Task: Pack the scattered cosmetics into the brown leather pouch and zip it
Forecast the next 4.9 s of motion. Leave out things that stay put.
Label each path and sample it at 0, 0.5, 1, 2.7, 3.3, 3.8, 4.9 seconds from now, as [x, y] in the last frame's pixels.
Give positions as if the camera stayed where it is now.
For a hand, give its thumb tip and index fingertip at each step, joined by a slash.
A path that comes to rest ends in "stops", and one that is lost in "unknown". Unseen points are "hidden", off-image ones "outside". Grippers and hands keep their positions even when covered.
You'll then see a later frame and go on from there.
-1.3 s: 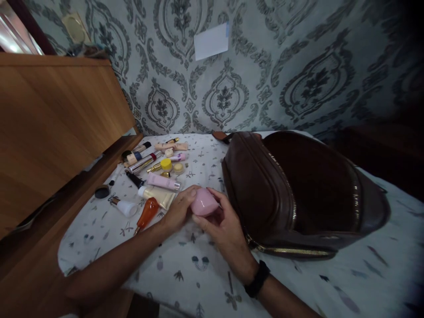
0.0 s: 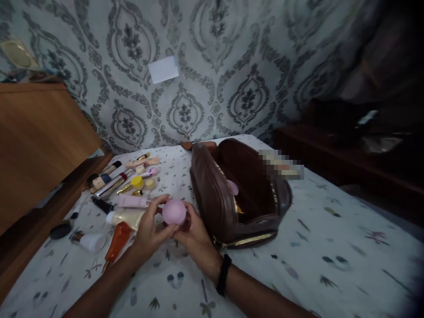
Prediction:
pink round jar: [174, 212] [171, 214] [175, 210] [178, 213] [175, 212] [175, 217] [179, 261]
left hand: [176, 221]/[169, 198] [168, 214]/[167, 199] [165, 208]/[167, 195] [170, 201]/[175, 199] [174, 215]/[168, 196] [152, 196]/[170, 189] [202, 189]/[223, 180]
right hand: [164, 228]/[173, 203] [166, 230]/[173, 202] [170, 226]/[175, 201] [193, 203]/[178, 213] [190, 204]/[173, 207] [191, 208]/[167, 207] [199, 244]/[163, 251]

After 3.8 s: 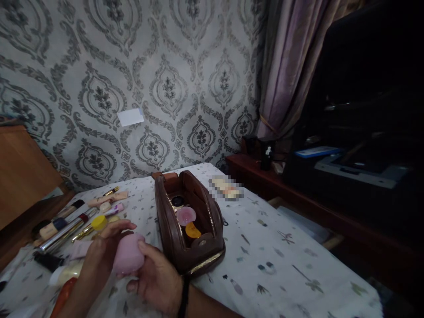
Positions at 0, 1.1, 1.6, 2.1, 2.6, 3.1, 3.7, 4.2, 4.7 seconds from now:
pink round jar: [129, 254] [121, 300] [113, 303] [150, 223] [173, 185] [171, 189] [174, 189] [179, 209] [179, 207]
left hand: [102, 236]/[126, 225] [154, 220]/[168, 210] [155, 223]/[167, 211] [157, 227]/[163, 210] [154, 224]/[167, 211] stops
right hand: [142, 241]/[123, 245] [140, 275]/[107, 295] [138, 288]/[104, 301] [168, 219]/[149, 211] [178, 183]/[176, 171] [167, 203]/[174, 181] [167, 196]/[174, 184] [181, 215]/[181, 203] [182, 214]/[183, 205]

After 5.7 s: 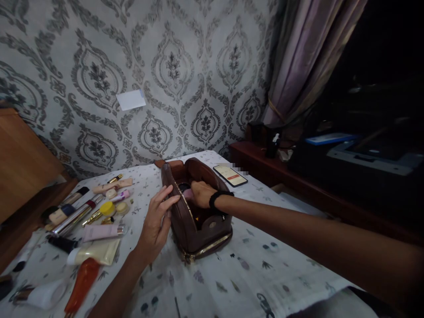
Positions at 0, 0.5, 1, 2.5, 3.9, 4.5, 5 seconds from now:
pink round jar: [188, 194] [189, 195] [197, 197] [196, 200] [193, 192] stops
left hand: [169, 211]/[180, 198] [168, 212]/[180, 199] [196, 196]/[196, 189] [191, 206]/[194, 194] [201, 214]/[203, 218] [205, 212]/[205, 212] [155, 220]/[157, 226]
right hand: [187, 198]/[191, 194] [186, 180]/[186, 182] [238, 177]/[232, 171] [235, 194]/[227, 186] stops

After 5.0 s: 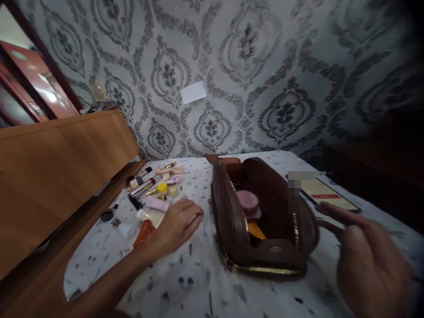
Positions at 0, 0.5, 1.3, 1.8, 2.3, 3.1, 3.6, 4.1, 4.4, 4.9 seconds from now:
peach jar with navy lid: [136, 182] [136, 182] [136, 182] [136, 182] [136, 182] [136, 182] [137, 181] [134, 175] [147, 182] [180, 214]
left hand: [200, 213]/[202, 220] [156, 231]/[161, 233] [134, 216]/[141, 207] [136, 217]/[143, 211] [135, 218]/[141, 214] [161, 191]/[163, 183] [142, 174]/[141, 171] [140, 172]/[136, 168] [142, 179]/[148, 176] [175, 228]/[176, 201]

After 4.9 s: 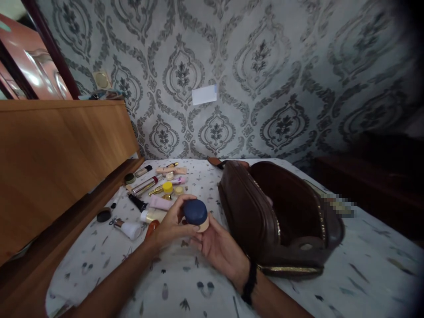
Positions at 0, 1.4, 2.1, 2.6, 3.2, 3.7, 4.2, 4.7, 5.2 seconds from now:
peach jar with navy lid: [196, 215] [200, 217] [259, 171] [270, 170] [284, 164] [277, 166] [263, 179] [258, 182] [257, 182]
left hand: [200, 228]/[195, 200] [193, 219]/[190, 199] [245, 171]/[235, 156] [257, 171]/[246, 155] [276, 167]/[258, 150] [268, 175]/[271, 160] [254, 187]/[263, 175] [248, 190]/[260, 177] [248, 190]/[258, 178]
right hand: [203, 210]/[192, 213] [209, 209]/[191, 219] [208, 208]/[194, 221] [209, 207]/[196, 221] [208, 209]/[195, 221] [208, 206]/[196, 222] [205, 209]/[194, 222] stops

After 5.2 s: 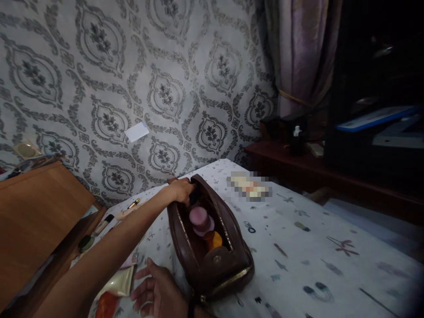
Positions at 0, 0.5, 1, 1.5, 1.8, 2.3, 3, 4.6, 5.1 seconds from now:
left hand: [188, 208]/[196, 191] [180, 186]/[184, 189] [139, 247]/[147, 243] [113, 304]/[124, 286] [102, 312]/[112, 298] [101, 316]/[111, 298] outside/[96, 293] [90, 239]/[89, 235] [94, 234]/[91, 230]
right hand: [146, 249]/[134, 277] [147, 251]/[135, 276] [153, 251]/[137, 271] [146, 257]/[136, 271] [144, 258]/[136, 270] stops

